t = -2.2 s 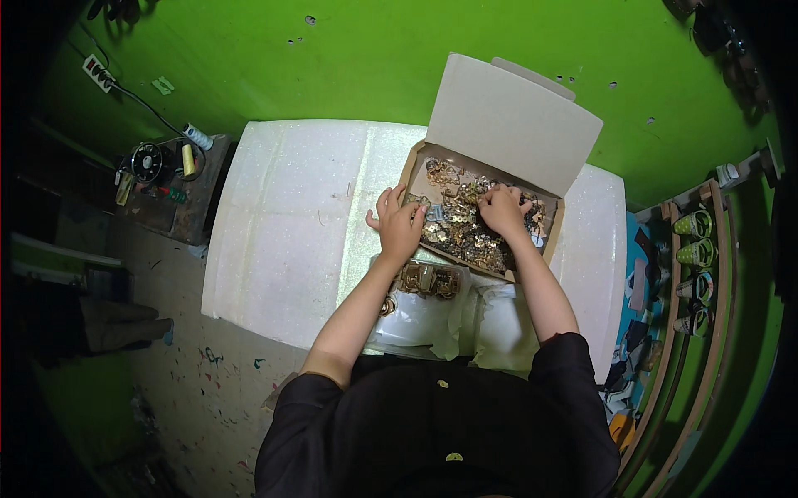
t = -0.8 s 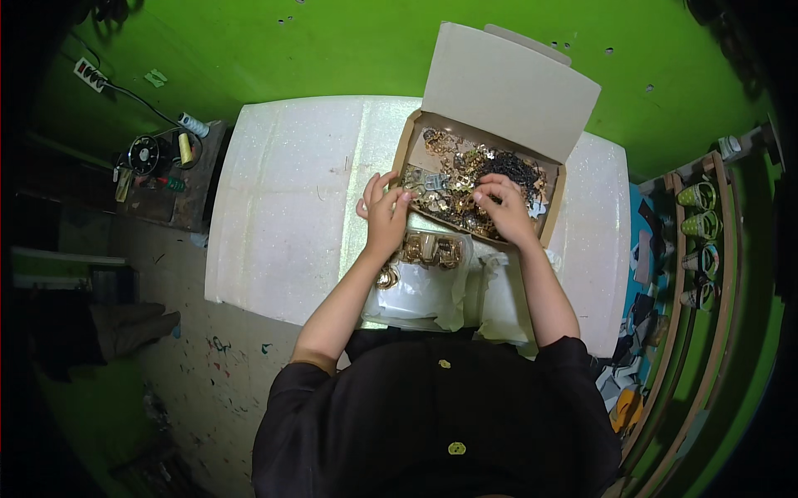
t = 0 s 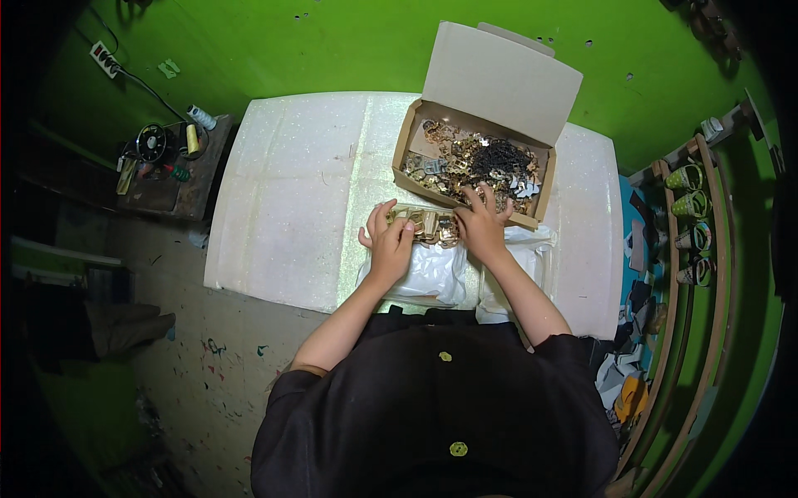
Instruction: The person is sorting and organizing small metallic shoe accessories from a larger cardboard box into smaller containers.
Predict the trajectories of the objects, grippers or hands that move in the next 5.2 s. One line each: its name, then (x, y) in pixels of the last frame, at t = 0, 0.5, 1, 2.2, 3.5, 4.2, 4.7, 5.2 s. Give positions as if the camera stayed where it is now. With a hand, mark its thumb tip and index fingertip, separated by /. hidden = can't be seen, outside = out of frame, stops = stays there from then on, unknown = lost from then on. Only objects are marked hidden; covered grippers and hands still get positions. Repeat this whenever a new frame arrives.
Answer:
dark metal rectangular buckle: hidden hidden hidden hidden (451, 155) (412, 154) (402, 155) (404, 152)
left hand: (411, 228)/(414, 231) (438, 238)/(437, 239) (433, 231)/(431, 217) (428, 231)/(433, 200) (443, 158)/(442, 164) (405, 162)/(405, 167) (396, 162)/(398, 166) (399, 160)/(396, 166)
right hand: (460, 221)/(459, 215) (446, 259)/(450, 230) (455, 247)/(460, 224) (443, 184)/(442, 163) (468, 162)/(466, 154) (431, 150)/(432, 135) (441, 173)/(441, 164) (447, 175)/(444, 167)

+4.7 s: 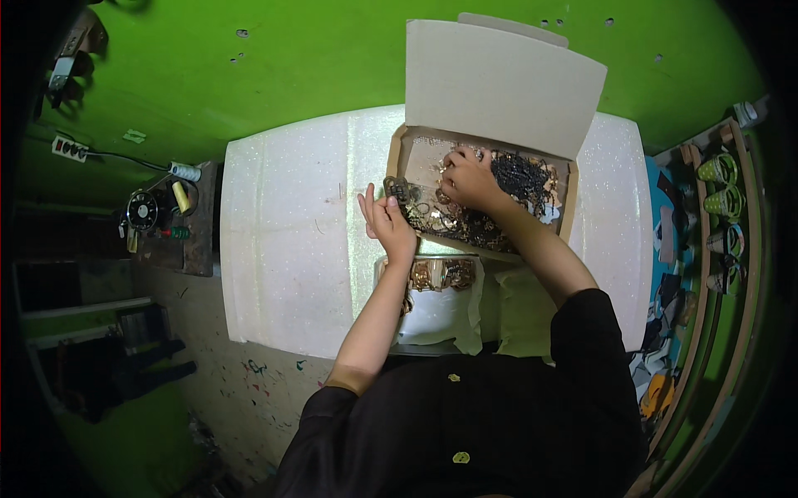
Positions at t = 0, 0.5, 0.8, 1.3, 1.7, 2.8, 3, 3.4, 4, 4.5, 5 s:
dark metal rectangular buckle: (398, 189) (400, 184) (396, 202) (397, 233) (394, 265) (391, 271) (391, 271) (391, 271) (391, 271) hidden hidden
left hand: (393, 199)/(396, 201) (395, 194)/(394, 199) (388, 211)/(390, 215) (389, 242)/(389, 243) (386, 270)/(384, 271) (402, 307)/(403, 299) (395, 309)/(393, 300) (384, 309)/(360, 283) (392, 306)/(363, 273) (439, 245)/(431, 210) (453, 212)/(438, 171)
right hand: (447, 195)/(446, 183) (454, 196)/(451, 186) (464, 195)/(462, 184) (475, 205)/(477, 198) (486, 190)/(492, 185) (418, 324)/(415, 298) (408, 327)/(403, 306) (403, 315)/(396, 290) (404, 306)/(396, 277) (517, 243)/(500, 218) (494, 230)/(488, 183)

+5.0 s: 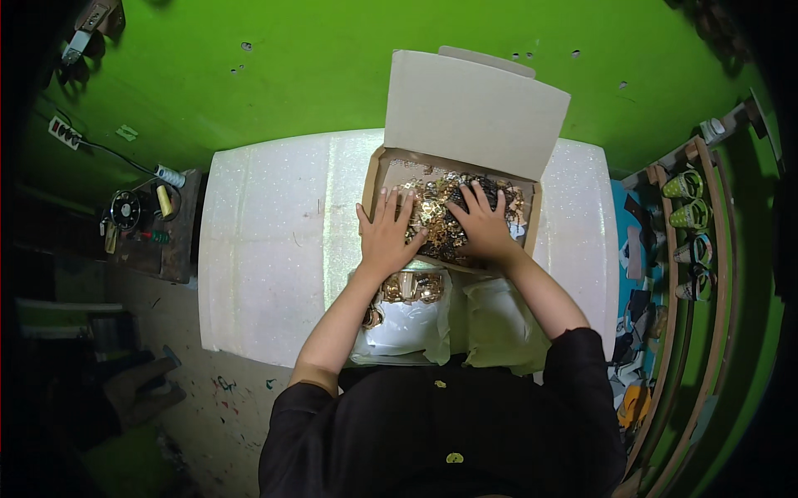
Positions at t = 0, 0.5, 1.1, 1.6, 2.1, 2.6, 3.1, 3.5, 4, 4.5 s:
black cord bundle: (480, 193) (479, 196) (482, 193) (482, 193) (480, 187) (477, 188) (469, 187) (480, 192) (476, 200) (434, 215)
small gold buckle: hidden hidden hidden (399, 213) (386, 207) (389, 209) (388, 213) (392, 211) (379, 209) (380, 206)
pale blue flat pieces: (516, 229) (516, 229) (516, 229) (516, 229) (516, 229) (516, 229) (516, 229) (502, 224) (484, 218) (465, 212)
left hand: (422, 232)/(409, 194) (417, 227)/(412, 214) (412, 212)/(409, 211) (395, 216)/(390, 216) (381, 216)/(380, 214) (383, 216)/(381, 215) (383, 219)/(381, 218) (384, 215)/(381, 214) (377, 219)/(373, 218) (371, 215)/(368, 214)
right hand: (461, 249)/(456, 205) (472, 244)/(471, 234) (491, 227)/(495, 209) (429, 226)/(427, 207) (452, 225)/(453, 219) (439, 238)/(440, 227) (446, 208)/(451, 187) (454, 235)/(462, 217) (483, 225)/(502, 208) (421, 246)/(424, 237)

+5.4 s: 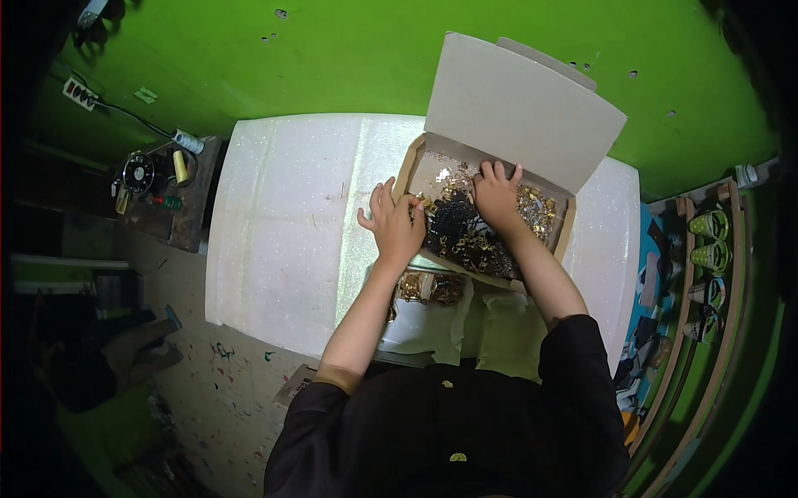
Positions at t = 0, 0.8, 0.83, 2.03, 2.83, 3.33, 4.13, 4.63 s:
small gold buckle: (423, 202) (445, 204) (452, 207) (426, 254) (381, 298) (402, 289) (402, 287) (417, 294)
left hand: (418, 211)/(415, 206) (437, 212)/(432, 209) (442, 216)/(438, 213) (419, 263)/(414, 259) (376, 306)/(373, 302) (397, 297)/(394, 292) (395, 293)/(392, 288) (409, 298)/(407, 292)
right hand: (476, 188)/(480, 185) (488, 202)/(488, 201) (487, 205)/(487, 204) (501, 259)/(499, 255) (464, 292)/(467, 286) (467, 278)/(470, 276) (464, 277)/(471, 276) (424, 316)/(439, 302)

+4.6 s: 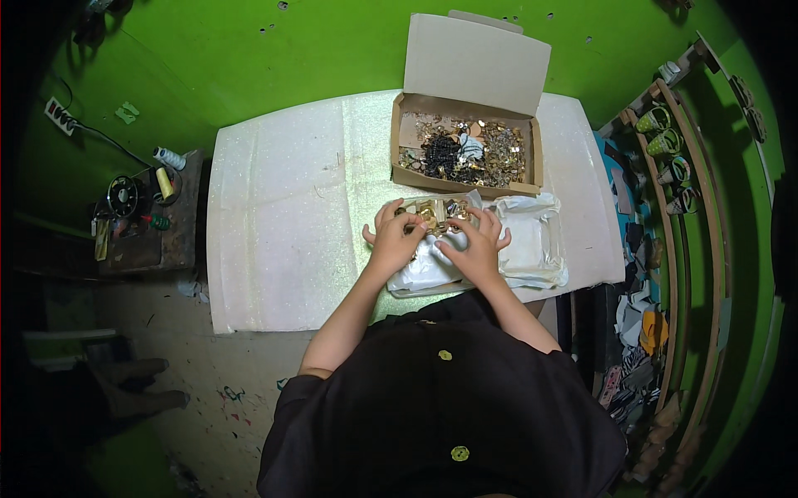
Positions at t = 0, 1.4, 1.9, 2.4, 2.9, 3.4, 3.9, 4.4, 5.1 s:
black cord bundle: (440, 154) (440, 154) (440, 154) (447, 150) (458, 142) (483, 124) (493, 64) (459, 81) (495, 66)
left hand: (425, 229)/(420, 228) (414, 227)/(405, 216) (407, 213)/(395, 193) (445, 166)/(440, 137) (448, 165)/(441, 151) (453, 146)/(458, 129) (452, 96)/(439, 80) (411, 120)/(415, 105) (446, 161)/(430, 151)
right hand: (443, 244)/(452, 227) (460, 230)/(469, 221) (462, 220)/(474, 205) (491, 189)/(496, 172) (495, 185)/(500, 170) (487, 183)/(501, 156) (476, 178)/(477, 168) (480, 173)/(484, 161) (485, 167)/(488, 157)

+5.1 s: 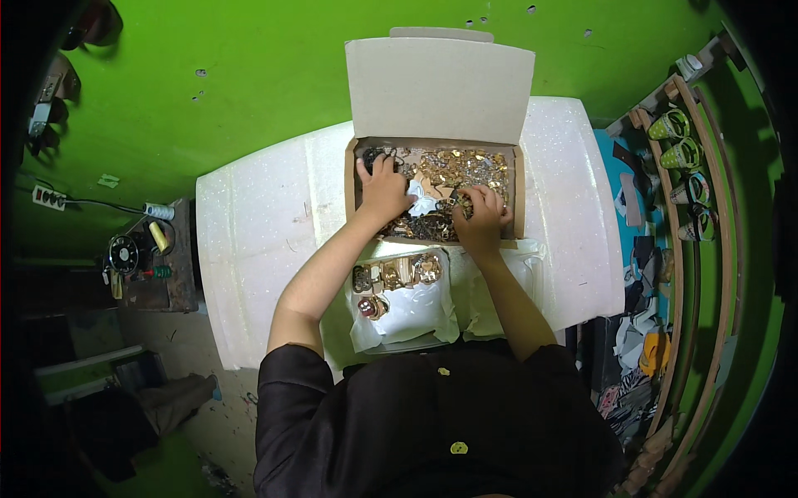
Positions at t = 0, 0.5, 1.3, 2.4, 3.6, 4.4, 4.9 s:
pale blue flat pieces: (420, 199) hidden hidden (369, 159) (369, 159) (369, 159) hidden
left hand: (417, 202)/(399, 190) (395, 188)/(412, 170) (395, 160)/(403, 149) (426, 232)/(438, 216) (409, 164)/(421, 159) (420, 198)/(421, 191) (359, 157)/(363, 144)

